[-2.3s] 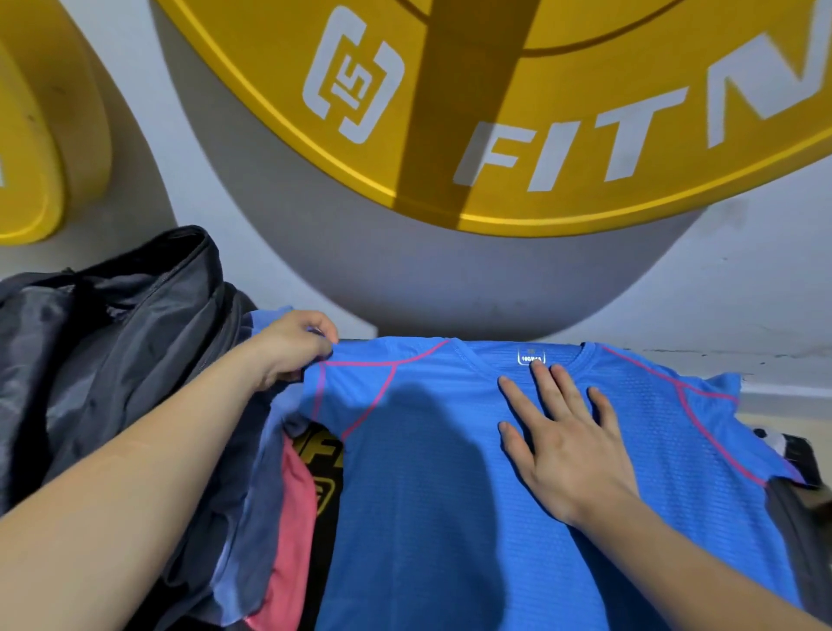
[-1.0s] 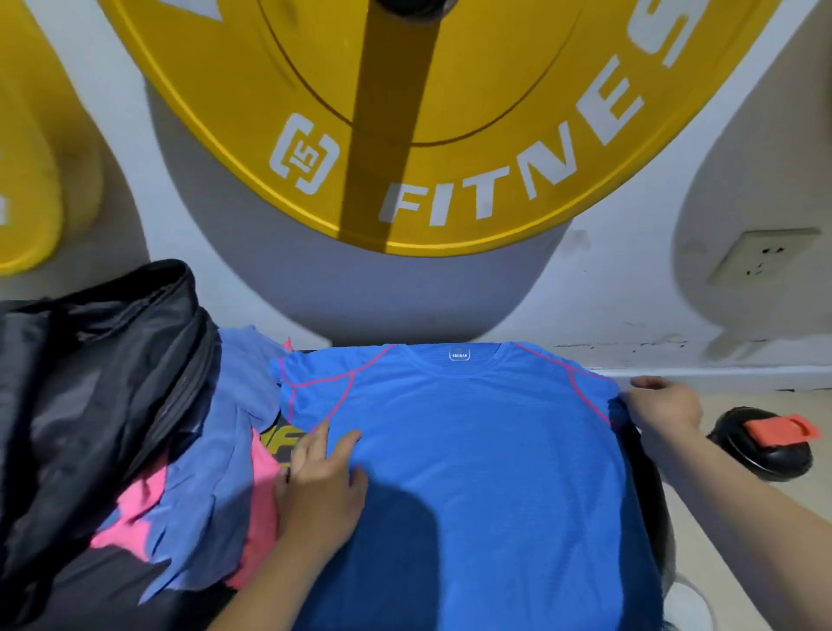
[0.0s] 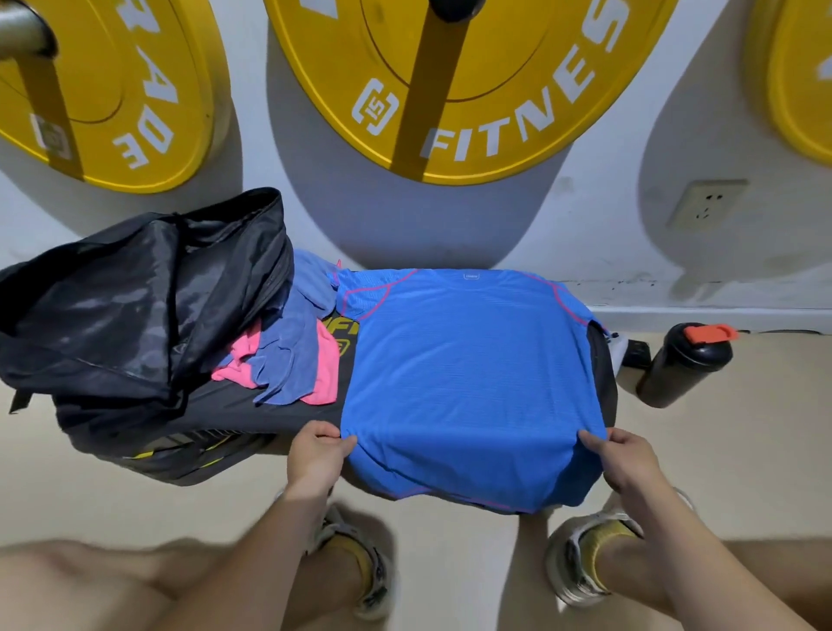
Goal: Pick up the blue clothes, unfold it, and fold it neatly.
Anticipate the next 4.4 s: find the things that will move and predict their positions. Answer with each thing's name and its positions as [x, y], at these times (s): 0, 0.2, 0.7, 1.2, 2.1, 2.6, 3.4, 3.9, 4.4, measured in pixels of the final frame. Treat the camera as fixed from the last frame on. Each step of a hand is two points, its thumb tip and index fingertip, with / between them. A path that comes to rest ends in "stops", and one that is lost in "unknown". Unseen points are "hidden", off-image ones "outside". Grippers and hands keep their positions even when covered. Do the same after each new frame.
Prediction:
blue T-shirt with pink seams: [468, 384] [470, 385] [496, 374] [468, 346] [470, 329] [461, 336] [484, 350] [483, 339] [449, 357]
left hand: [353, 439]/[337, 439] [333, 458]/[326, 455] [487, 356]/[497, 356] [591, 361]/[588, 340] [560, 300]/[559, 300] [563, 318]/[549, 296] [355, 316]/[349, 303] [356, 305]/[352, 311] [354, 308]/[358, 296]
right hand: [579, 436]/[585, 449] [586, 443]/[593, 458] [618, 325]/[611, 334] [588, 302]/[597, 293] [567, 252]/[571, 243] [549, 275]/[546, 265] [416, 304]/[412, 290] [412, 315]/[411, 308] [335, 287]/[356, 282]

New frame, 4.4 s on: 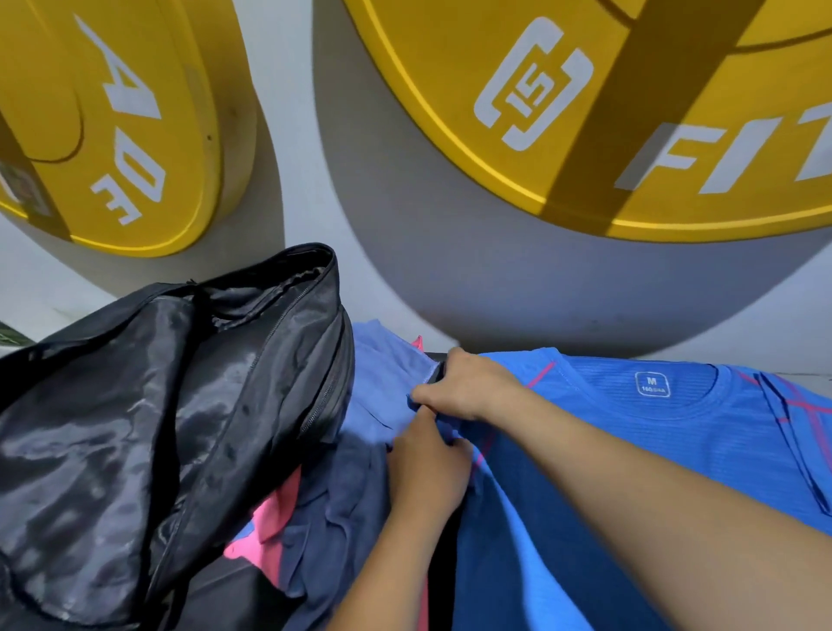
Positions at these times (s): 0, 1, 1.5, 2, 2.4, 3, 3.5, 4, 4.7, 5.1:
blue T-shirt with pink seams: [637, 559] [636, 543] [665, 546] [696, 501] [685, 507] outside outside outside outside outside
left hand: [450, 437]/[455, 413] [475, 466]/[495, 437] [513, 459]/[496, 428] [462, 385]/[471, 363] [496, 411]/[487, 392] [457, 586]/[476, 610] outside outside outside outside
right hand: [418, 396]/[448, 381] [493, 369]/[494, 344] [504, 402]/[506, 388] [487, 432]/[499, 393] [499, 445]/[508, 409] outside outside outside outside outside

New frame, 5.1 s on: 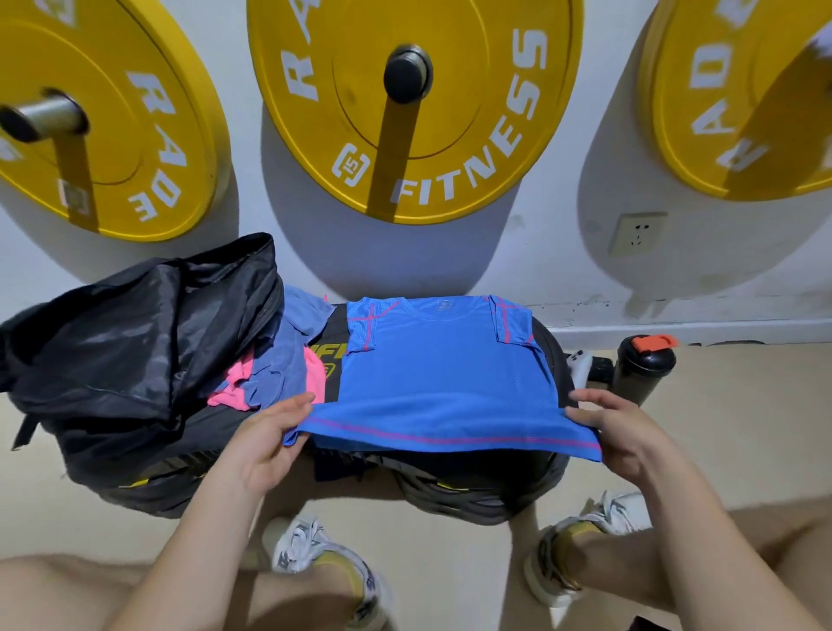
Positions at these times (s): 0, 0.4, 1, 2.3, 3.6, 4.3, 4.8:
blue T-shirt with pink seams: [442, 384] [437, 363] [443, 365] [443, 354] [441, 400] [447, 402] [447, 402]
left hand: [310, 412]/[315, 398] [293, 364]/[298, 355] [344, 341]/[350, 333] [352, 383]/[334, 389] [344, 337]/[346, 337] [384, 347]/[380, 340] [368, 394]/[355, 391]
right hand: [566, 417]/[567, 400] [577, 353]/[571, 340] [528, 329]/[527, 326] [532, 373]/[544, 383] [519, 308]/[523, 315] [482, 330]/[490, 314] [481, 338]/[486, 320]

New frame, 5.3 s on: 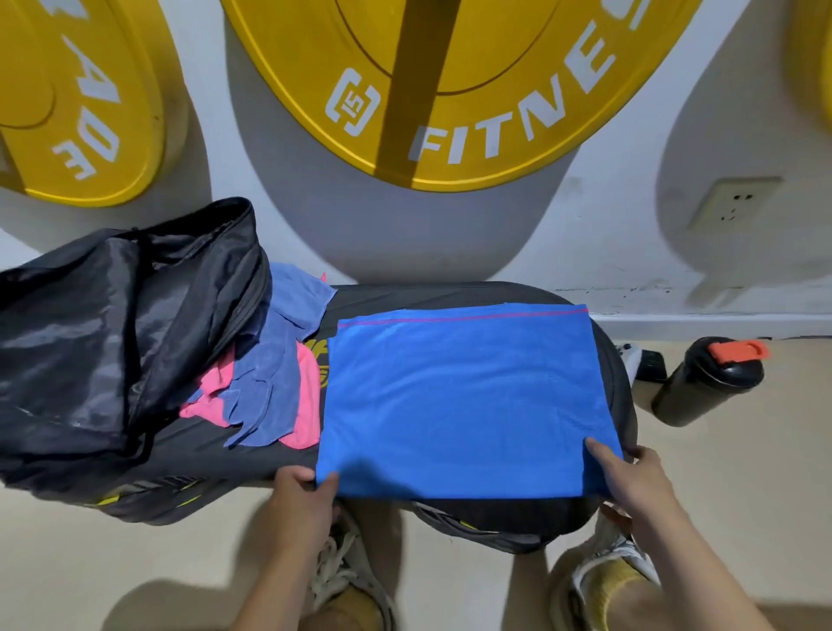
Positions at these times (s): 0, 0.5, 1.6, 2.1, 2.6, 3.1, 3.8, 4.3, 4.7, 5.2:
blue T-shirt with pink seams: [465, 406] [467, 402] [455, 400] [504, 407] [439, 404] [447, 384] [449, 387] [449, 425] [450, 381] [449, 372]
left hand: [334, 474]/[316, 480] [322, 487]/[336, 443] [275, 397]/[278, 390] [307, 376]/[312, 368] [328, 433]/[301, 433] [356, 437]/[354, 401] [331, 460]/[338, 453] [346, 515]/[331, 520] [362, 345]/[362, 364] [368, 318]/[359, 338]
right hand: [588, 436]/[621, 449] [604, 450]/[607, 455] [655, 444]/[623, 388] [615, 191]/[613, 215] [417, 302]/[423, 268] [350, 501]/[376, 432] [468, 494]/[439, 476] [519, 516]/[527, 508] [504, 366]/[506, 361] [479, 311]/[481, 295]

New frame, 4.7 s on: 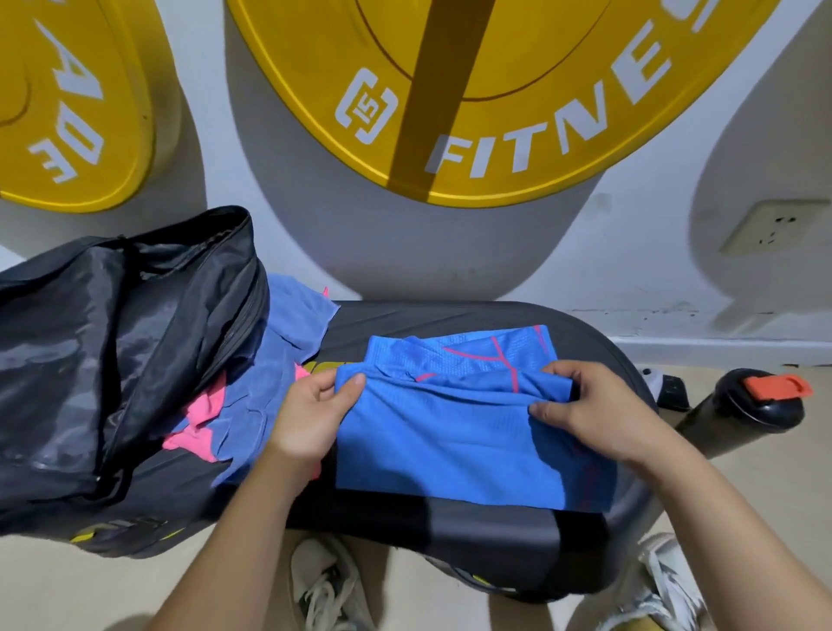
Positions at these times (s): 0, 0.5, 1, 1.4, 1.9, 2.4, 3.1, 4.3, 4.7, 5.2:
blue T-shirt with pink seams: [468, 423] [462, 398] [463, 397] [461, 395] [462, 394] [448, 389] [448, 389] [463, 390] [441, 383] [420, 442]
left hand: [369, 378]/[369, 399] [373, 340]/[364, 363] [378, 344]/[378, 339] [364, 339]/[369, 348] [385, 346]/[375, 347] [414, 342]/[414, 339] [367, 359]/[362, 347] [366, 365]/[387, 344] [348, 380]/[356, 351] [327, 515]/[335, 499]
right hand: [530, 407]/[532, 401] [496, 336]/[497, 317] [513, 346]/[510, 341] [511, 320]/[523, 333] [502, 338]/[512, 323] [459, 350]/[457, 328] [498, 344]/[508, 316] [332, 454]/[344, 403] [341, 458]/[354, 452] [470, 578]/[420, 520]

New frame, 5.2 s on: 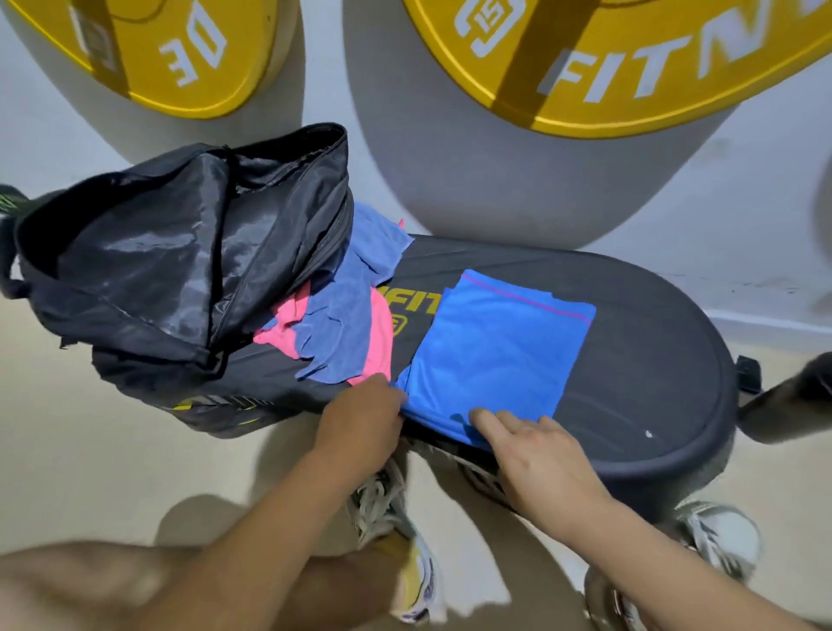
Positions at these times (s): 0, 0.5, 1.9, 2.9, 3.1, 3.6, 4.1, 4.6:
blue T-shirt with pink seams: [494, 362] [491, 390] [490, 356] [503, 355] [485, 347] [485, 347] [489, 348] [498, 335]
left hand: [396, 416]/[403, 405] [397, 479]/[399, 444] [436, 310]/[424, 325] [499, 365]/[487, 331] [497, 367]/[486, 337] [475, 385]/[472, 380] [446, 418]/[470, 378] [466, 354]/[469, 360]
right hand: [524, 489]/[485, 431] [546, 450]/[547, 468] [543, 311]/[548, 319] [548, 297]/[556, 317] [512, 328]/[509, 309] [501, 351]/[508, 331] [504, 394]/[500, 345] [551, 406]/[504, 345]

